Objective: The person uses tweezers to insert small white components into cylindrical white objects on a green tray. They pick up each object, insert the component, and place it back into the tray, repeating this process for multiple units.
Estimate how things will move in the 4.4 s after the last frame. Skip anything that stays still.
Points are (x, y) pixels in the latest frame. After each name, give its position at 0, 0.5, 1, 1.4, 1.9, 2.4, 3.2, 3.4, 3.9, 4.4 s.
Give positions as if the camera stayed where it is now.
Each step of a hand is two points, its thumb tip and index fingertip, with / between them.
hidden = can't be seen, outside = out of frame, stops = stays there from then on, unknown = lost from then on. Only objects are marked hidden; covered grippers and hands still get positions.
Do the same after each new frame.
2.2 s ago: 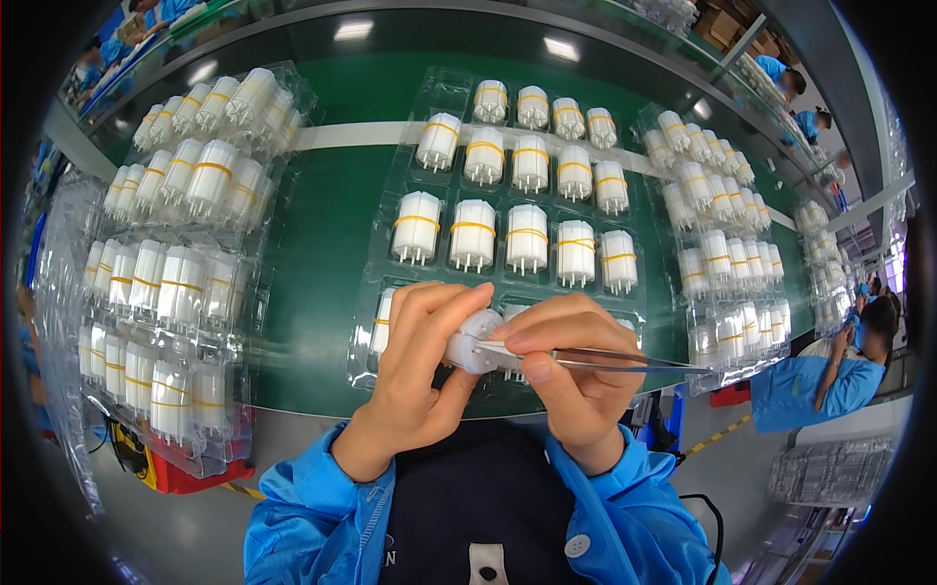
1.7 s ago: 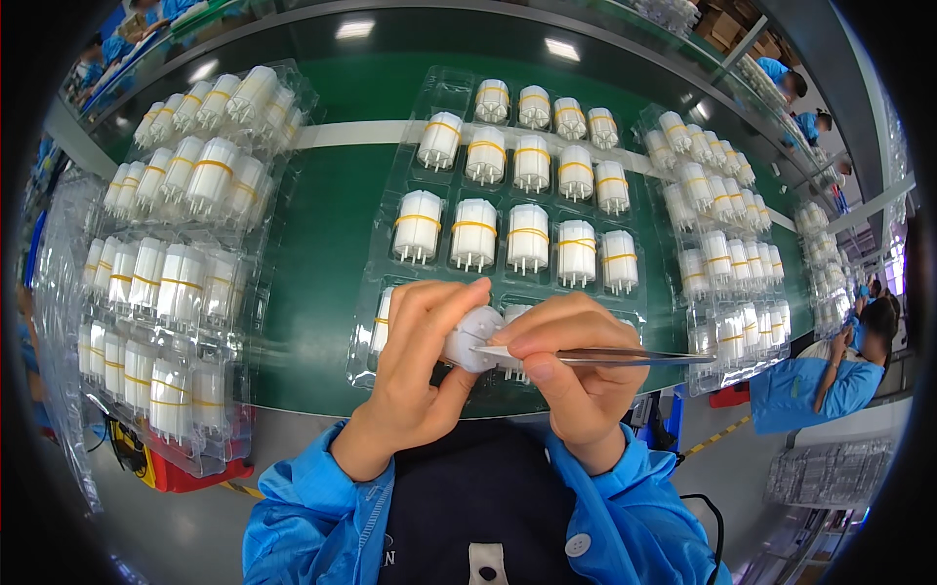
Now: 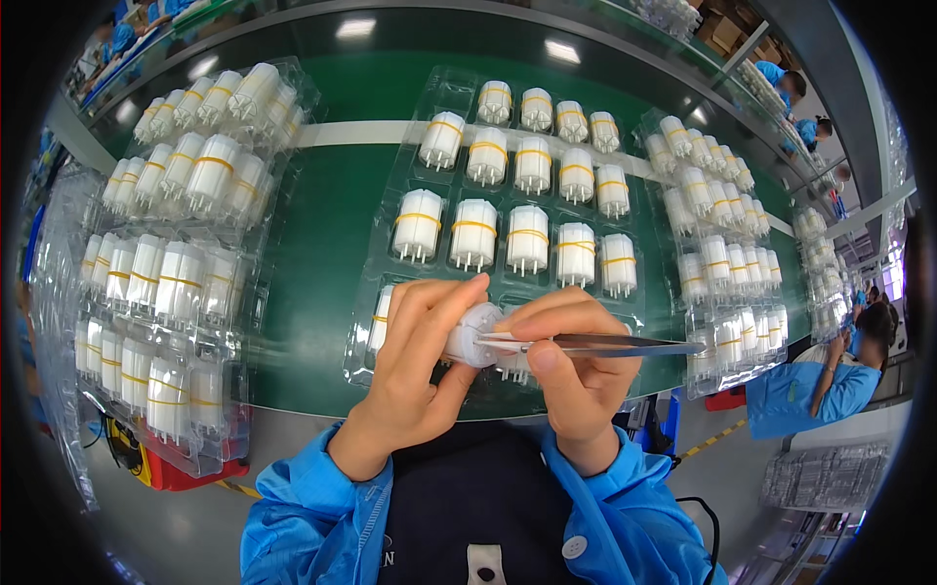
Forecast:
metal tweezers with white tips: (590, 345) (589, 367) (594, 349) (594, 347) (593, 351) (597, 351) (589, 366) (589, 359) (590, 354) (595, 361)

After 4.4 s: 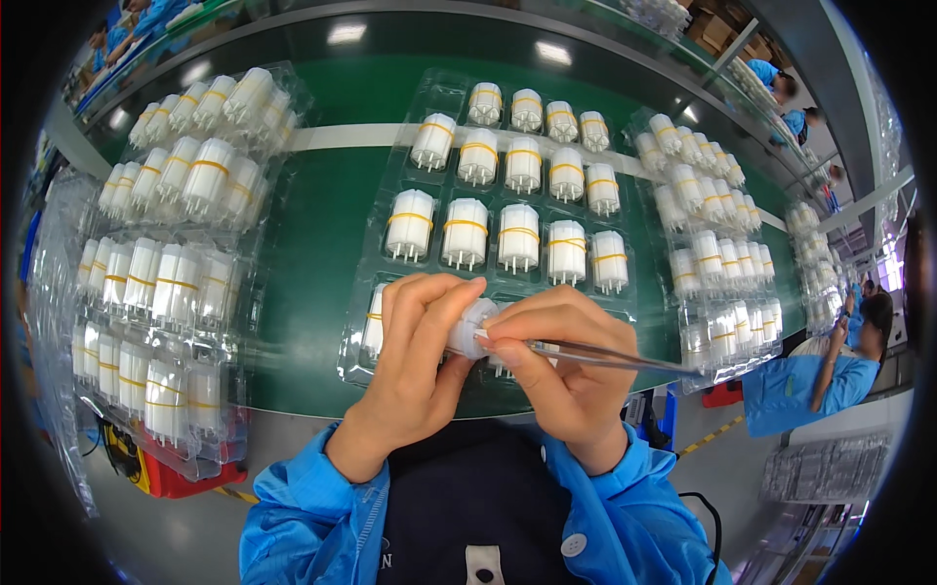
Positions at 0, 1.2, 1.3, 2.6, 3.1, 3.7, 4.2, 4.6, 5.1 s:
white cylinder with yellow band: (470, 329) (473, 339) (474, 340) (457, 332) (465, 344) (463, 348) (464, 349) (455, 338) (430, 197)
metal tweezers with white tips: (589, 355) (596, 342) (593, 348) (580, 341) (591, 345) (584, 351) (592, 350) (666, 316) (713, 331)
left hand: (463, 355)/(481, 283) (471, 365)/(488, 294) (471, 363)/(490, 294) (464, 355)/(467, 288) (468, 361)/(474, 296) (467, 378)/(478, 304) (464, 372)/(477, 302) (475, 368)/(466, 287) (464, 235)/(431, 131)
right hand: (503, 348)/(501, 327) (513, 340)/(511, 323) (511, 341)/(508, 323) (513, 345)/(504, 328) (505, 359)/(506, 331) (510, 355)/(508, 336) (507, 349)/(502, 331) (647, 318)/(626, 288) (685, 301)/(688, 287)

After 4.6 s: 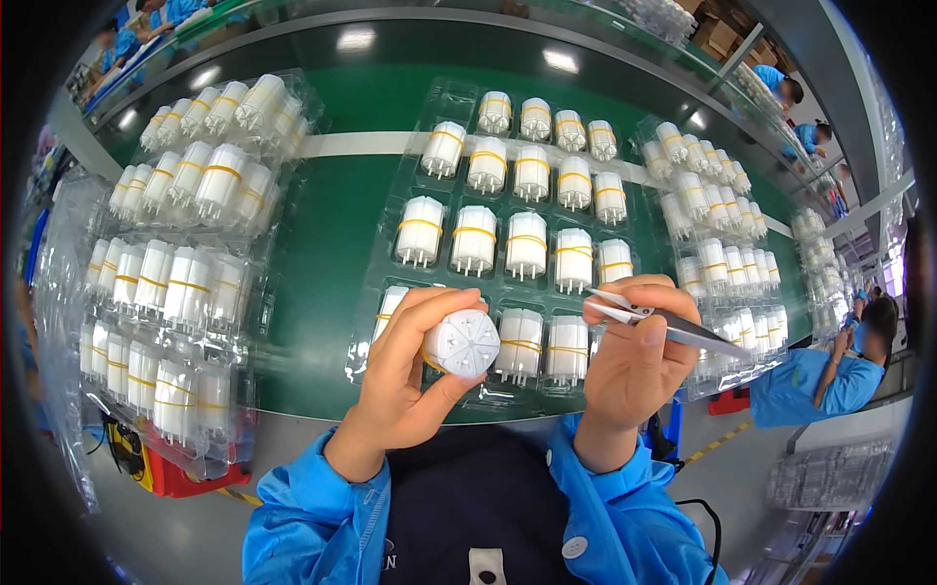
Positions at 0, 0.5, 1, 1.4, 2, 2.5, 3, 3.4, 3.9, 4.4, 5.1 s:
white cylinder with yellow band: (463, 344) (414, 215) (446, 99) (445, 103) (454, 96) (445, 102) (450, 105) stops
white cylinder with yellow band: (495, 111) (495, 111) (495, 111) (495, 111) (495, 111) (495, 111) (503, 109) (746, 404) (277, 547) (496, 362) (490, 363)
metal tweezers with white tips: (668, 323) (716, 338) (687, 334) (688, 335) (686, 335) (686, 335) (687, 333) (700, 345) (685, 379) (622, 398) (606, 377)
left hand: (482, 373)/(474, 295) (473, 246)/(441, 145) (453, 102)/(448, 78) (450, 116)/(451, 79) (466, 118)/(456, 72) (463, 103)/(430, 96) (496, 126)/(496, 95) (633, 426)/(724, 359) (341, 498)/(206, 366) (486, 374)/(503, 308) (480, 369)/(500, 317)
right hand: (649, 326)/(629, 296) (688, 308)/(691, 295) (653, 313)/(659, 306) (654, 314)/(659, 305) (653, 315)/(655, 307) (651, 315)/(655, 307) (656, 315)/(658, 305) (674, 326)/(673, 315) (645, 358)/(648, 344) (557, 404)/(561, 371) (539, 376)/(537, 350)

